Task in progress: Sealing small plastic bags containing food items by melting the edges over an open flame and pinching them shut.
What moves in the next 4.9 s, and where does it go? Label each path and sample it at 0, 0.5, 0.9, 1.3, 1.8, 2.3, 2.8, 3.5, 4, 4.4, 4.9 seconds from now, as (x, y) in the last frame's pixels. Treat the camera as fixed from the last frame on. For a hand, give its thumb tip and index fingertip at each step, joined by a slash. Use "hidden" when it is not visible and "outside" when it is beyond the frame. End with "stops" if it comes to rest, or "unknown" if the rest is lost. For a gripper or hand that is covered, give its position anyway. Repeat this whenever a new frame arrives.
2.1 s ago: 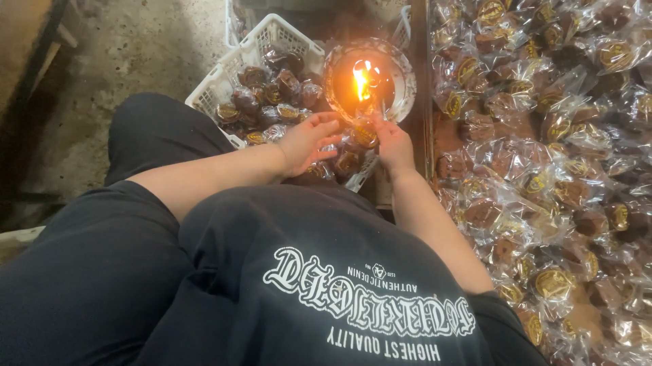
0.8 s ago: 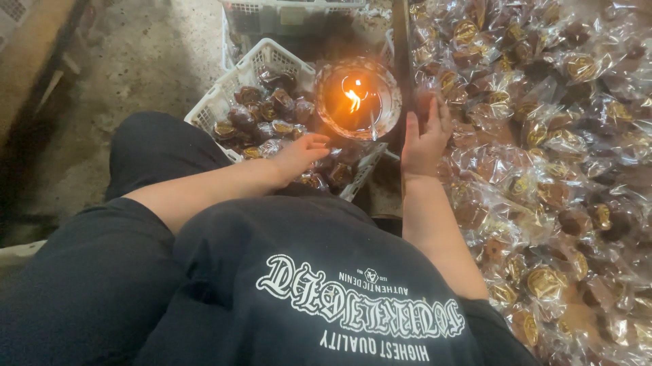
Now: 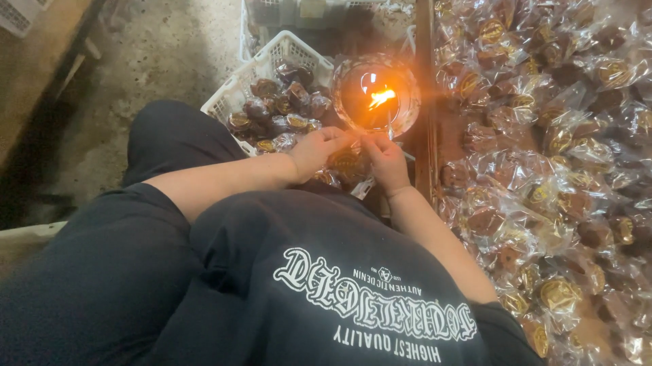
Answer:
clear bag of brown food with gold label: (348, 158) (342, 158) (365, 140) (351, 152) (315, 164) hidden hidden hidden hidden hidden hidden
clear bag of brown food with gold label: hidden hidden hidden hidden hidden hidden hidden (577, 234) (626, 209) (377, 122) (351, 144)
left hand: (348, 137)/(348, 141) (341, 125)/(343, 123) (342, 132)/(341, 128) (348, 156)/(349, 143) (312, 156)/(319, 150) (315, 148)/(317, 135) (275, 132)/(276, 132) (270, 140)/(276, 141) (289, 134)/(291, 130) (383, 137)/(375, 105) (351, 152)/(343, 134)
right hand: (356, 134)/(357, 143) (339, 148)/(343, 148) (367, 121)/(365, 134) (358, 130)/(358, 138) (402, 124)/(404, 116) (432, 133)/(434, 124) (536, 217)/(599, 221) (562, 231)/(578, 244) (627, 205)/(637, 202) (395, 121)/(398, 114) (369, 137)/(367, 138)

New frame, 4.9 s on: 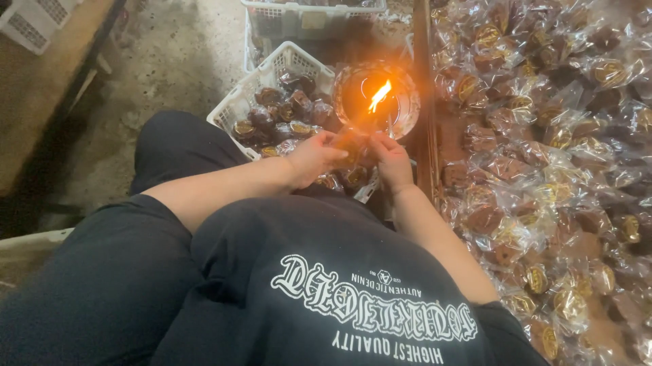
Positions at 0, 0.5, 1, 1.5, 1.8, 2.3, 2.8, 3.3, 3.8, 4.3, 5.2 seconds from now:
clear bag of brown food with gold label: (351, 145) (349, 158) (365, 141) (349, 156) (318, 140) hidden hidden hidden hidden hidden hidden
clear bag of brown food with gold label: (480, 139) (480, 139) (480, 139) (480, 139) (480, 139) (467, 138) (367, 143) (346, 150) (345, 162) (365, 137) (322, 140)
left hand: (352, 153)/(344, 136) (350, 135)/(346, 127) (359, 151)/(353, 134) (333, 160)/(346, 144) (324, 148)/(320, 134) (326, 148)/(322, 136) (354, 144)/(357, 124) (348, 157)/(343, 125) (354, 140)/(351, 139) (358, 152)/(353, 135) (318, 149)/(315, 127)
right hand: (369, 138)/(367, 139) (348, 146)/(351, 144) (374, 129)/(371, 134) (360, 146)/(364, 137) (457, 133)/(475, 120) (447, 142)/(481, 141) (360, 164)/(366, 123) (362, 140)/(362, 144) (341, 157)/(345, 153) (377, 129)/(375, 132) (410, 141)/(408, 135)

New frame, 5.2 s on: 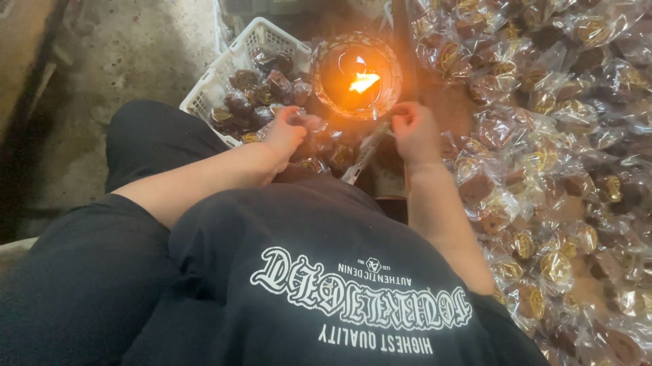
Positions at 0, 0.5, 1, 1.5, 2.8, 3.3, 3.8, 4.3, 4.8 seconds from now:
clear bag of brown food with gold label: (446, 144) (437, 129) (456, 132) (333, 129) (342, 132) (334, 139) (280, 106) hidden hidden
left hand: (300, 134)/(296, 111) (321, 134)/(322, 122) (325, 137)/(328, 125) (340, 139)/(337, 119) (338, 131)/(335, 117) (334, 145)/(337, 127) (286, 120)/(278, 94) (284, 127)/(286, 116) (158, 130)/(153, 116)
right hand: (395, 118)/(392, 113) (428, 137)/(442, 124) (473, 116)/(470, 119) (352, 126)/(354, 127) (350, 115)/(353, 119) (343, 118)/(347, 128) (345, 129)/(346, 125) (346, 134)/(348, 136) (613, 161)/(631, 171)

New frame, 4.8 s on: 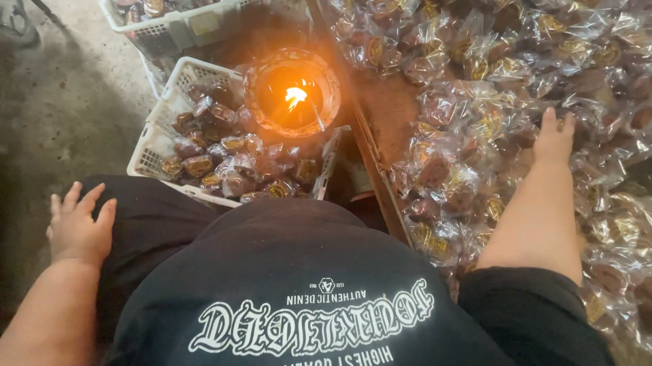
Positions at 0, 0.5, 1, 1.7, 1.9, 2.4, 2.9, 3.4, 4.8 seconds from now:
clear bag of brown food with gold label: hidden hidden (441, 102) (383, 74) (309, 151) (291, 127) (289, 149) (299, 169) (293, 160)
left hand: (111, 202)/(102, 188) (99, 192)/(93, 182) (77, 179)/(77, 183) (192, 197)/(190, 184) (268, 188)/(261, 132) (315, 143)/(285, 118) (311, 154)/(296, 141) (287, 147)/(291, 145) (284, 172)/(289, 150)
right hand: (552, 110)/(572, 114) (413, 91)/(432, 73) (434, 107)/(438, 96) (398, 61)/(383, 70) (309, 133)/(317, 151) (303, 105)/(288, 119) (297, 133)/(302, 135) (291, 147)/(294, 141) (308, 136)/(310, 122)

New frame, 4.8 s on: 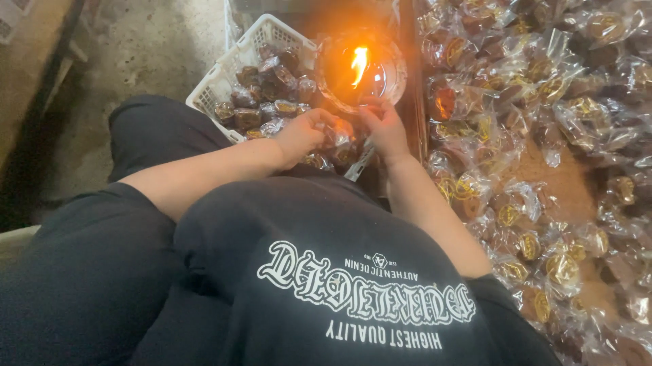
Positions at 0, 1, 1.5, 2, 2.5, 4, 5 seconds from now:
clear bag of brown food with gold label: (447, 102) (326, 121) (341, 141) (349, 122) (345, 125) (335, 139) (336, 143)
left hand: (324, 142)/(336, 122) (330, 117)/(331, 100) (343, 123)/(342, 116) (339, 116)/(336, 107) (342, 130)/(338, 117) (325, 106)/(324, 102) (321, 145)/(336, 128)
right hand: (359, 113)/(365, 101) (380, 101)/(375, 97) (347, 117)/(361, 106) (353, 104)/(356, 108) (361, 99)/(358, 109) (338, 120)/(339, 121) (336, 132)/(343, 122)

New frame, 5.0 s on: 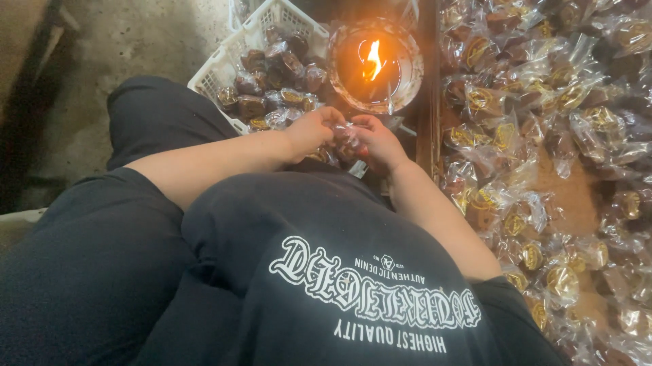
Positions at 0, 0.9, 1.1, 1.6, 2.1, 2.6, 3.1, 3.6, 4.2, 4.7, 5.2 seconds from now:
clear bag of brown food with gold label: (484, 103) (484, 103) (479, 97) (449, 85) (340, 142) (341, 140) (363, 118) (344, 149) (323, 124) hidden hidden
clear bag of brown food with gold label: hidden hidden hidden hidden (460, 91) (460, 91) (460, 91) (460, 91) (463, 101) (465, 107) (357, 114)
left hand: (329, 141)/(346, 125) (323, 136)/(329, 128) (327, 137)/(331, 128) (334, 97)/(352, 111) (347, 121)/(345, 115) (339, 100)/(339, 97) (348, 116)/(340, 105) (326, 138)/(344, 125) (310, 126)/(311, 113) (317, 125)/(318, 116) (358, 135)/(345, 90)
right hand: (347, 130)/(354, 119) (455, 99)/(492, 81) (456, 112)/(503, 90) (438, 95)/(455, 78) (358, 115)/(359, 118) (344, 121)/(344, 122) (371, 101)/(372, 105) (346, 127)/(352, 122) (424, 94)/(437, 78) (448, 118)/(476, 109) (391, 96)/(375, 112)

